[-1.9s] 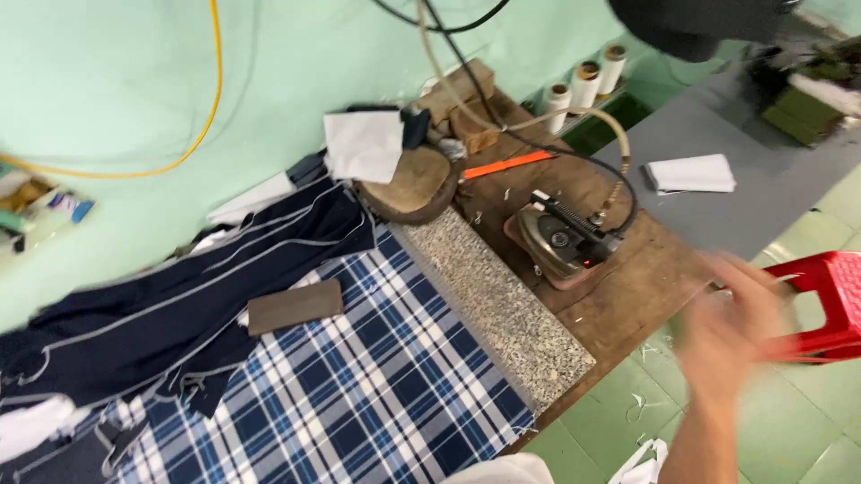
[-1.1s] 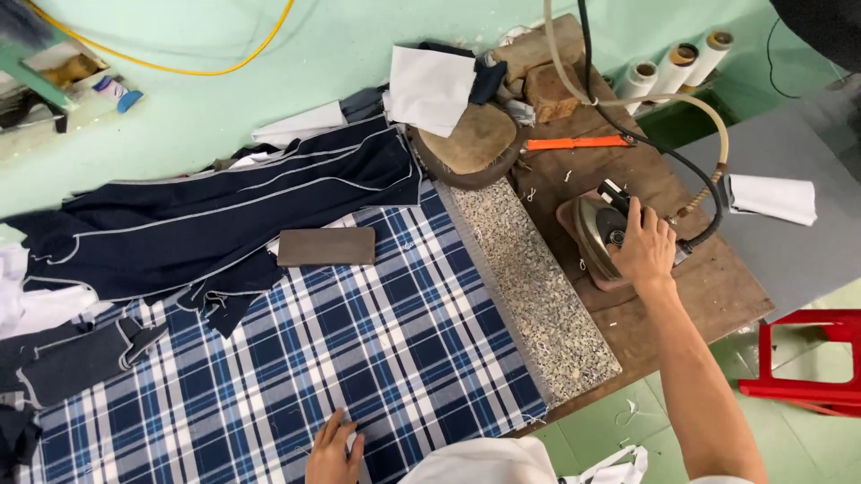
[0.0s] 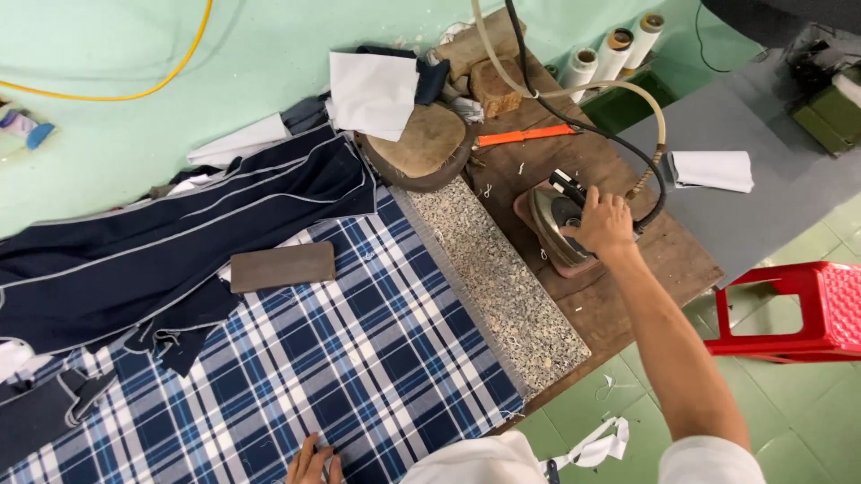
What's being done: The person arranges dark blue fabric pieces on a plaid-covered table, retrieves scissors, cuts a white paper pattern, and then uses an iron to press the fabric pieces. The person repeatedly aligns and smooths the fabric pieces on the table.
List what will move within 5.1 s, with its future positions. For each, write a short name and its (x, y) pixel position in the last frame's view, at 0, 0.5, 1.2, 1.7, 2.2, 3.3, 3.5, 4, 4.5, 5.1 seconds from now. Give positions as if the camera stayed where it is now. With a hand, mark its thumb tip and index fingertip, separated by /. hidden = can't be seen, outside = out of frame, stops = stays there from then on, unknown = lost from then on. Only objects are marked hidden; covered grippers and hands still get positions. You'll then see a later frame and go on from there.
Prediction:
folded navy fabric stack with white stitched edges: (38, 414) (38, 414) (38, 414) (38, 414) (38, 414) (38, 414) (38, 414) (38, 414) (25, 417) outside
left hand: (336, 450)/(331, 449) (332, 448)/(332, 450) (328, 447)/(329, 447) (331, 449)/(330, 444) (345, 446)/(331, 443) outside outside (6, 437)/outside (9, 424)/(57, 423) outside
right hand: (559, 229)/(594, 188) (565, 240)/(593, 209) (558, 207)/(594, 201) (551, 220)/(594, 197) (381, 325)/(387, 289) (303, 359)/(312, 333) (302, 363)/(306, 337) (297, 365)/(301, 339) (297, 365)/(301, 339) (289, 368)/(292, 342)

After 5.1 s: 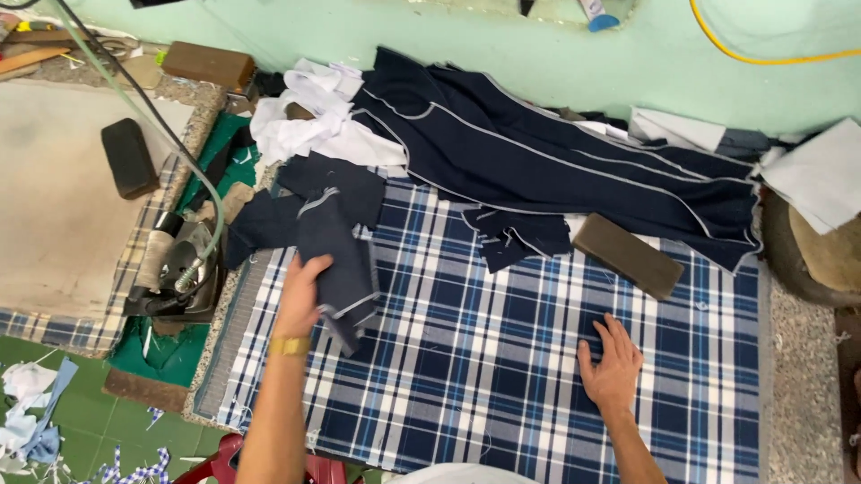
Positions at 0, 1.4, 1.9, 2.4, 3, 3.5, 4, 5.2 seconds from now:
folded navy fabric stack with white stitched edges: (335, 262) (308, 301) (403, 287) (621, 336) outside (860, 251) stops
small angular navy fabric piece: (502, 237) (502, 237) (502, 237) (502, 237) (502, 237) (502, 237) (496, 238) (543, 320)
left hand: (330, 258)/(327, 241) (310, 297)/(304, 284) (409, 285)/(401, 267) (634, 349)/(625, 315) (550, 372)/(550, 364) (526, 277)/(501, 239) (506, 248)/(507, 245) (552, 345)/(560, 334)
right hand: (582, 344)/(595, 325) (583, 344)/(595, 324) (587, 344)/(599, 325) (641, 354)/(613, 332) outside (635, 283)/(666, 259) (636, 282)/(658, 255) (607, 355)/(604, 341)

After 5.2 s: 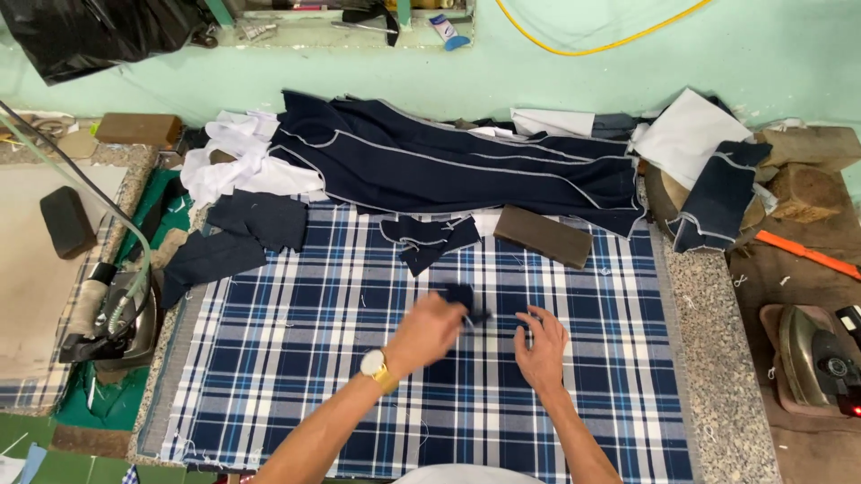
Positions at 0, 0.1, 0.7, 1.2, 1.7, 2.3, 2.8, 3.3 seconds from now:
small angular navy fabric piece: (460, 307) (470, 343) (473, 350) stops
left hand: (462, 325)/(468, 313) (467, 349)/(470, 323) (365, 114)/(356, 97) (421, 65)/(420, 68) (463, 212)/(463, 209) (461, 357)/(445, 331) (471, 361)/(443, 332) (470, 358)/(445, 332)
right hand: (521, 328)/(516, 316) (522, 319)/(516, 307) (516, 305)/(515, 297) (516, 302)/(517, 294) (522, 303)/(521, 297) (530, 290)/(534, 275) (532, 206)/(548, 192) (515, 197)/(533, 194)

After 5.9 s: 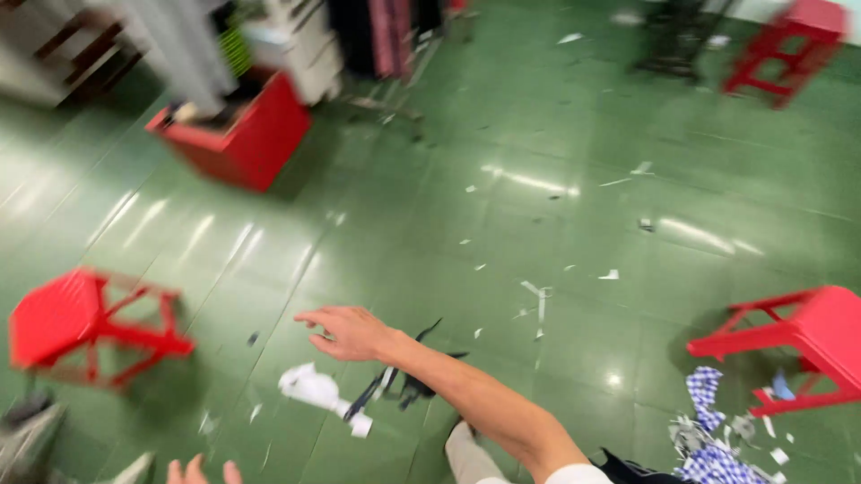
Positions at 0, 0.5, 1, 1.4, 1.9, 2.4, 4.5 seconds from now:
large dark tailor's scissors: hidden hidden hidden hidden outside outside (654, 23)
left hand: (252, 429)/(222, 419) (418, 259)/(412, 238) (487, 101)/(483, 83) outside outside outside (745, 114)/(739, 125)
right hand: (316, 338)/(296, 319) (562, 163)/(553, 147) (736, 24)/(740, 3) outside outside outside (686, 23)/(666, 20)

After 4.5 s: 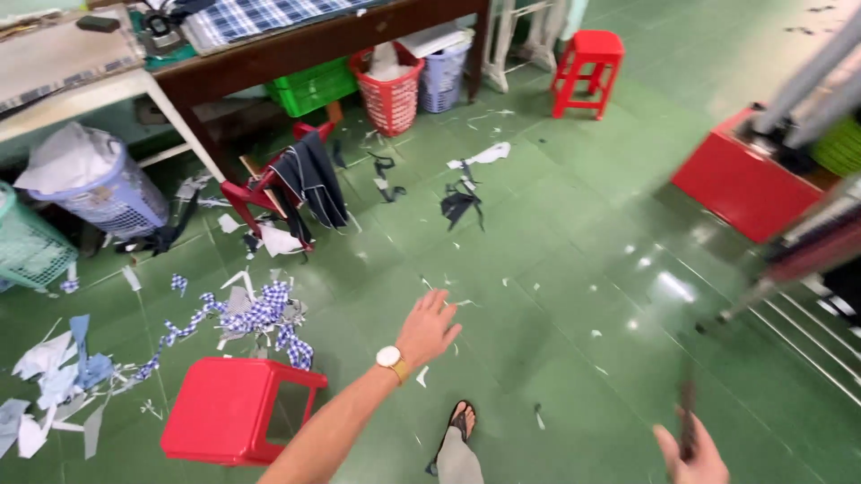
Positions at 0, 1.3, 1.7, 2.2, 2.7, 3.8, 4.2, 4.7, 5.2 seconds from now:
large dark tailor's scissors: (687, 410) (419, 22) outside outside outside outside outside outside outside
left hand: (458, 326)/(453, 309) (307, 29)/(302, 25) outside outside outside outside outside outside outside
right hand: (657, 431)/(678, 411) (413, 27)/(418, 30) outside outside outside outside outside outside outside

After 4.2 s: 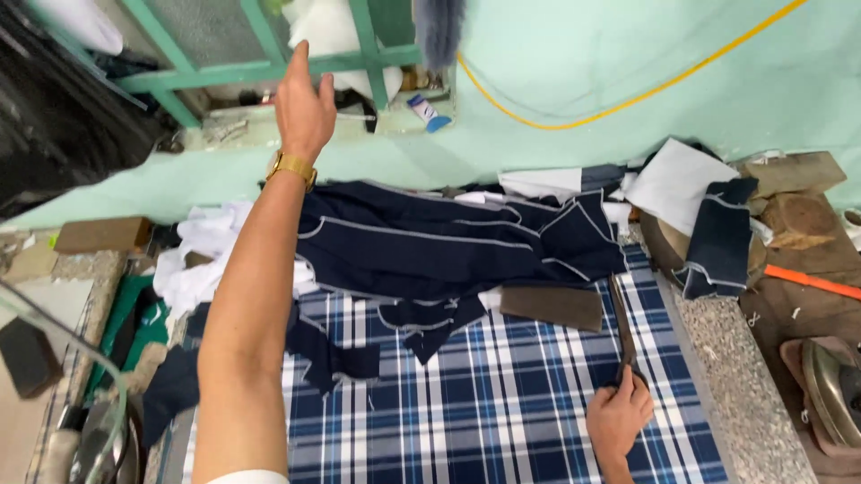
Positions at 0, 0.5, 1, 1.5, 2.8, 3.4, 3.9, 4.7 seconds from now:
large dark tailor's scissors: (624, 336) (624, 333) (628, 337) (637, 351) (637, 351) (628, 338) (647, 467) outside
folded white pattern sheet: (330, 34) (306, 38) (414, 334) (512, 421) (456, 432) stops
left hand: (325, 74)/(303, 42) (322, 62)/(317, 79) (422, 398)/(426, 400) outside/(489, 479) outside (510, 446)/(492, 408) (536, 450)/(523, 406) (510, 468)/(509, 422)
right hand: (616, 391)/(627, 370) (616, 386)/(626, 367) (621, 386)/(630, 361) (621, 412)/(624, 395) (598, 449)/(599, 439) (620, 380)/(622, 358) outside/(628, 477) outside

